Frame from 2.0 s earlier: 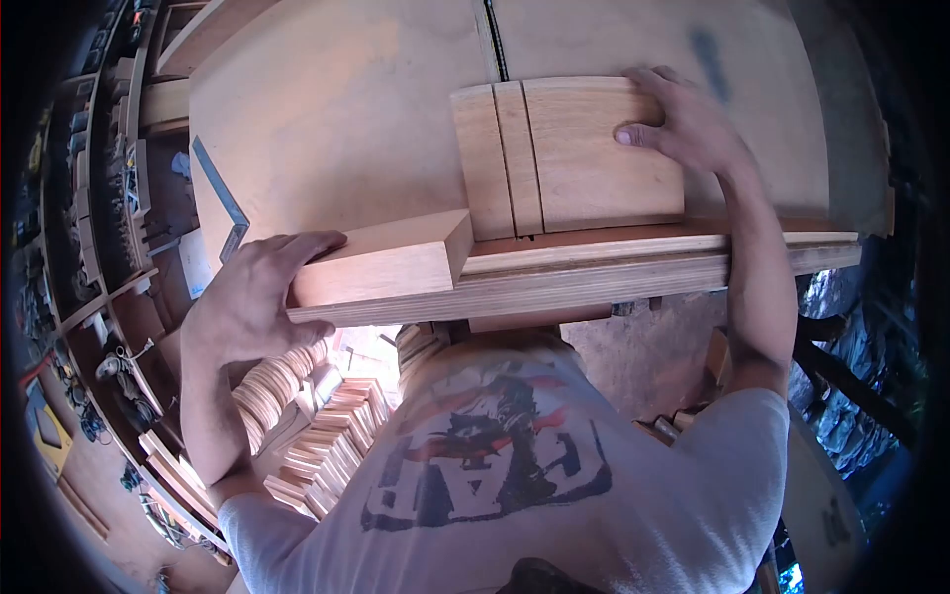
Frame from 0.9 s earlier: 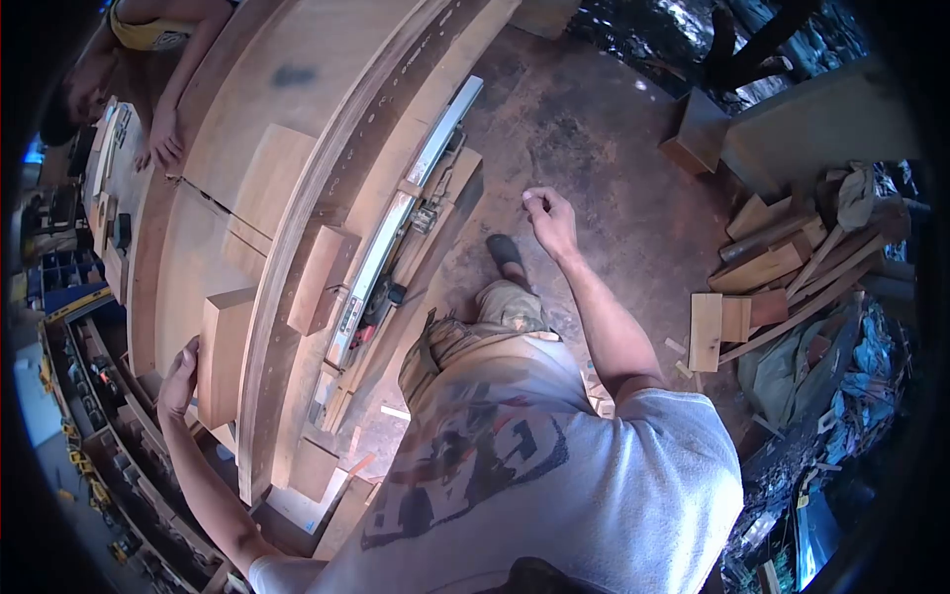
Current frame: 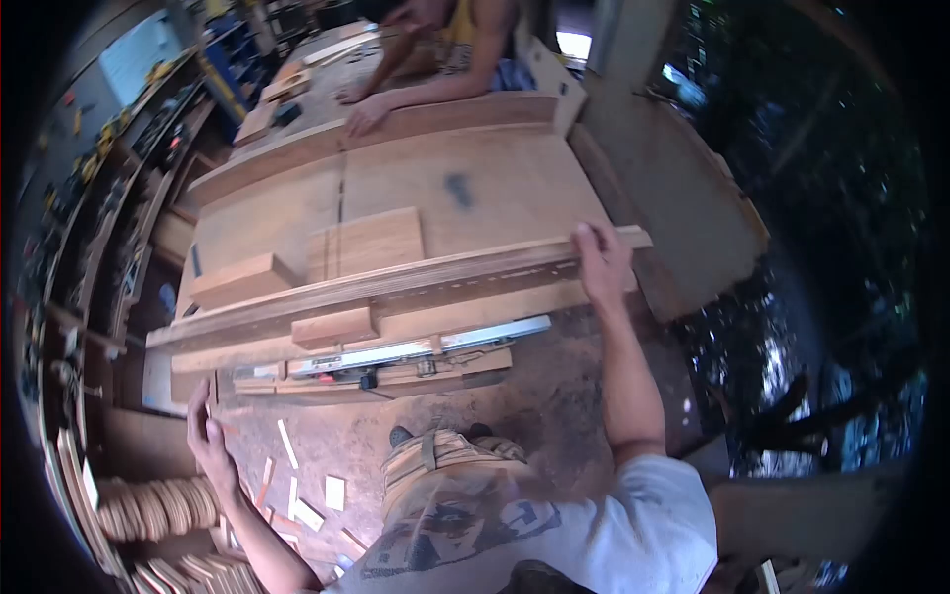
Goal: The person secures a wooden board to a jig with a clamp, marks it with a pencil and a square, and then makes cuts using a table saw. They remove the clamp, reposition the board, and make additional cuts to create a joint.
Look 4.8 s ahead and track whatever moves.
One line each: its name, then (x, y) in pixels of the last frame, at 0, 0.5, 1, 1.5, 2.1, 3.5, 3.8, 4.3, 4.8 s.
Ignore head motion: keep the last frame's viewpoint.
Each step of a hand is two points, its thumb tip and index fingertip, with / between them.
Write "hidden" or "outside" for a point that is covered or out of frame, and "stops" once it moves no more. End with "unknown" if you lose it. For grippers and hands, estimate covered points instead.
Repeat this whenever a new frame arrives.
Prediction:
metal C-clamp: hidden hidden hidden hidden hidden (594, 103) (613, 60) (125, 398) (140, 361)
left hand: (212, 419)/(205, 386) (252, 456)/(256, 441) (279, 458)/(277, 442) (300, 462)/(303, 446) (305, 454)/(315, 441) (311, 485)/(334, 470) (308, 470)/(307, 457) (248, 508)/(194, 415) (138, 378)/(150, 372)
right hand: (581, 228)/(579, 223) (601, 169)/(627, 146) (614, 170)/(635, 141) (623, 182)/(633, 147) (644, 185)/(654, 154) (586, 114)/(602, 106) (616, 44)/(615, 54) (96, 385)/(128, 353) (181, 435)/(181, 374)

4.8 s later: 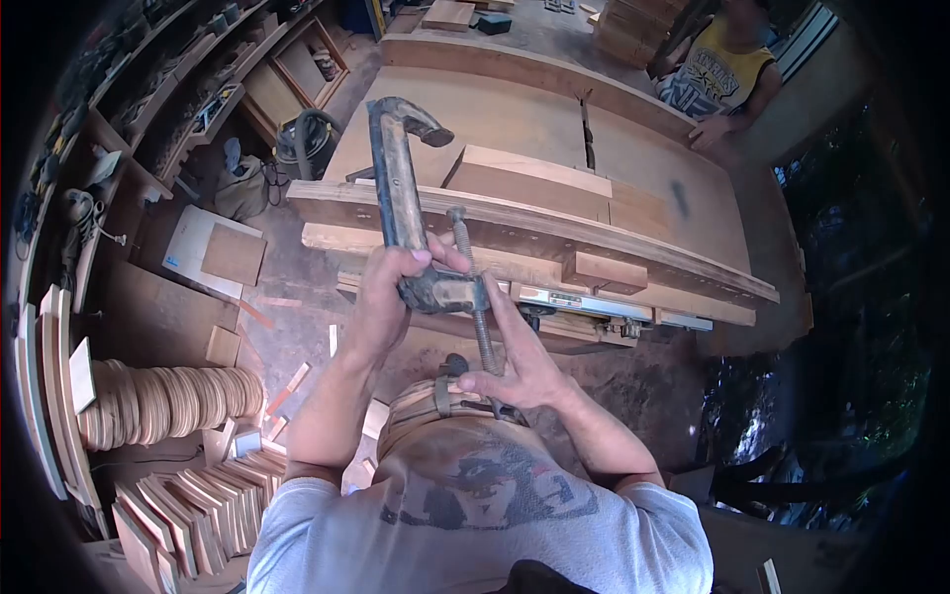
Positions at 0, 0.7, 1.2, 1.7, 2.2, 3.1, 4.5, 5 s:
metal C-clamp: (404, 223) (392, 180) (387, 197) (414, 214) stops
left hand: (419, 254)/(442, 250) (394, 190)/(411, 206) (419, 146)/(424, 160) (447, 152)/(448, 167) (450, 155)/(461, 167) (446, 153)/(462, 167) (442, 150)/(456, 167) (511, 159)/(506, 160)
right hand: (460, 364)/(489, 270) (416, 285)/(436, 255) (392, 295)/(428, 276) (418, 304)/(439, 291) (412, 358)/(410, 347) (415, 376)/(433, 368) (440, 379)/(475, 357) (420, 369)/(460, 364)

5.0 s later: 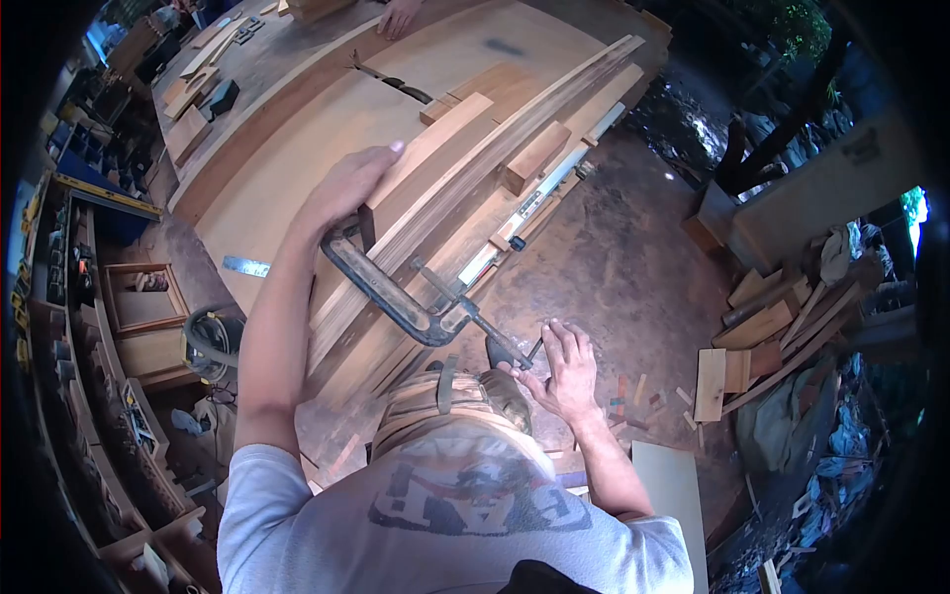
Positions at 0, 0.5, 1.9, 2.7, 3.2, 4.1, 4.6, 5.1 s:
metal C-clamp: (380, 291) (384, 296) (371, 310) (362, 253) (348, 284) (357, 130) stops
wooden board with two saw grooves: (490, 92) (490, 92) (490, 92) (477, 95) (472, 109) stops
left hand: (403, 162)/(388, 167) (418, 183)/(405, 163) (321, 216)/(321, 224) (325, 239)/(320, 265) (324, 266)/(330, 300) (442, 117)/(418, 116) (449, 121)/(424, 119) (448, 122)/(424, 121)
right hand: (525, 369)/(544, 331) (535, 356)/(500, 372) (627, 289)/(600, 269) (501, 89)/(466, 72) (496, 90)/(466, 79) (502, 88)/(469, 79) stops

